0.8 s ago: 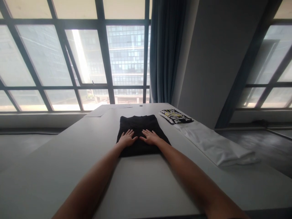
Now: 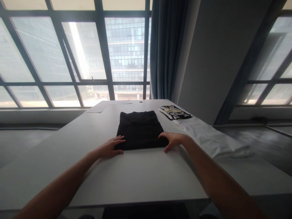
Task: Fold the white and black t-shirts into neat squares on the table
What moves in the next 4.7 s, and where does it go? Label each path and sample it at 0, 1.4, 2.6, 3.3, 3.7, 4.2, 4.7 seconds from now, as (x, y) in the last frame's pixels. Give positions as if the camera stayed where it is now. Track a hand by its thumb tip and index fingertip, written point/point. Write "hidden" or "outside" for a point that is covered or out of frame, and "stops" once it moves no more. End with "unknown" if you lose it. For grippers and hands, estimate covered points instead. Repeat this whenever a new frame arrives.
black t-shirt: (141, 130) (137, 129) (138, 129) (138, 129) (138, 127) (191, 107) hidden
left hand: (122, 153)/(125, 141) (121, 125)/(120, 121) (129, 124)/(125, 122) (122, 133)/(120, 127) (118, 132)/(117, 128) (118, 132)/(118, 130) (118, 133)/(119, 133)
right hand: (165, 149)/(158, 138) (150, 124)/(154, 120) (146, 123)/(150, 119) (153, 127)/(160, 126) (154, 122)/(156, 120) (209, 105)/(214, 103) unknown

